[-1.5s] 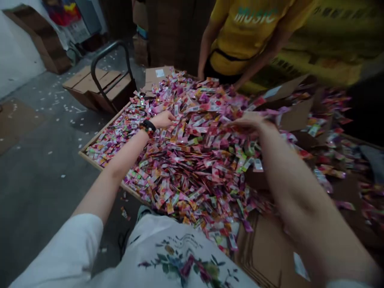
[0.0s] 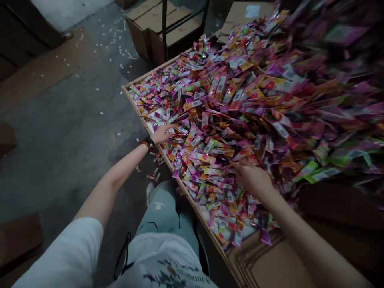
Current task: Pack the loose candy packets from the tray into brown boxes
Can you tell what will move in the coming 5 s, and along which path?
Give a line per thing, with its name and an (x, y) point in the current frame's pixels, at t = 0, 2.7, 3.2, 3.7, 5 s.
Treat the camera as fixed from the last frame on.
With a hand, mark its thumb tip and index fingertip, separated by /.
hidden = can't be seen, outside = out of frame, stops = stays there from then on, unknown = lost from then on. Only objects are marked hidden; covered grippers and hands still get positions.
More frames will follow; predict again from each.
bunch of purple and orange candy packets: hidden hidden (128, 156) (145, 142) (139, 179)
bunch of pink and green candy packets: hidden (162, 157) (164, 155) (167, 145) (160, 175)

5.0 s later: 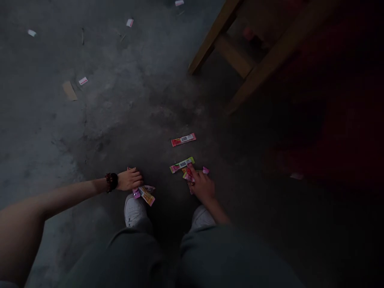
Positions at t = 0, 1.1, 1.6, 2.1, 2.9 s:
bunch of purple and orange candy packets: (143, 193) (128, 149) (94, 177) (3, 247) hidden
bunch of pink and green candy packets: (193, 174) (143, 182) (182, 147) (198, 157) hidden
left hand: (139, 183)/(142, 182) (124, 161)/(123, 156) (107, 171)/(107, 167) (33, 232)/(39, 220) unknown
right hand: (190, 180)/(190, 166) (145, 189)/(146, 184) (181, 139)/(183, 138) (188, 148)/(189, 146) unknown

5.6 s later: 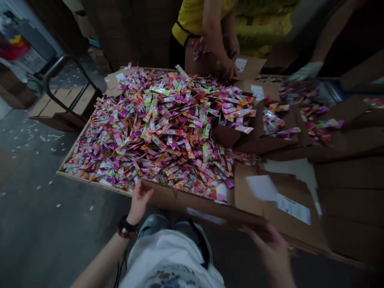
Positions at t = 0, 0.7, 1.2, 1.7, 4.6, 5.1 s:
brown cardboard box with white label: (201, 210) (162, 204) (154, 217) (162, 213) hidden (161, 186)
handful of colorful candy packets: hidden hidden hidden hidden (146, 108) (154, 147)
left hand: (155, 189)/(151, 182) (123, 183)/(121, 185) (142, 208)/(145, 187) (153, 202)/(158, 194) unknown
right hand: (236, 223)/(240, 219) (206, 199)/(207, 197) (182, 223)/(185, 214) (177, 196)/(180, 183) (146, 110)/(140, 110) (151, 138)/(151, 133)

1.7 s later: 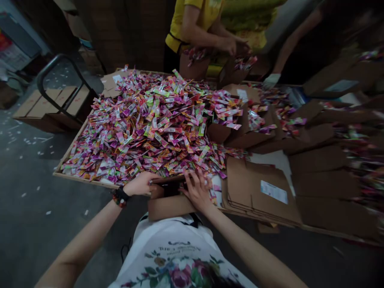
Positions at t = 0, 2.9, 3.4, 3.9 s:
brown cardboard box with white label: (172, 198) hidden (168, 181) (167, 191)
handful of colorful candy packets: hidden (146, 108) (158, 142) hidden
right hand: (181, 185)/(184, 173) (147, 109)/(141, 109) (155, 134)/(155, 130) unknown

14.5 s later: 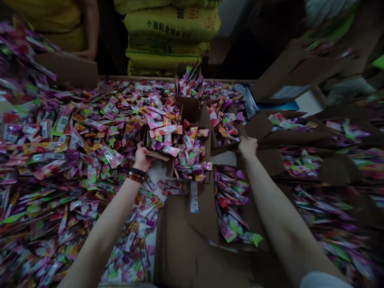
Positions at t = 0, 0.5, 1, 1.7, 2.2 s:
brown cardboard box with white label: (228, 206) (231, 210) (230, 192) (230, 175) (230, 175)
flat brown cardboard box with white label: (201, 252) (201, 252) (201, 252) (158, 283) outside
left hand: (149, 152)/(145, 145) (173, 189)/(166, 177) (167, 196)/(163, 189) (136, 262)/(133, 240) outside

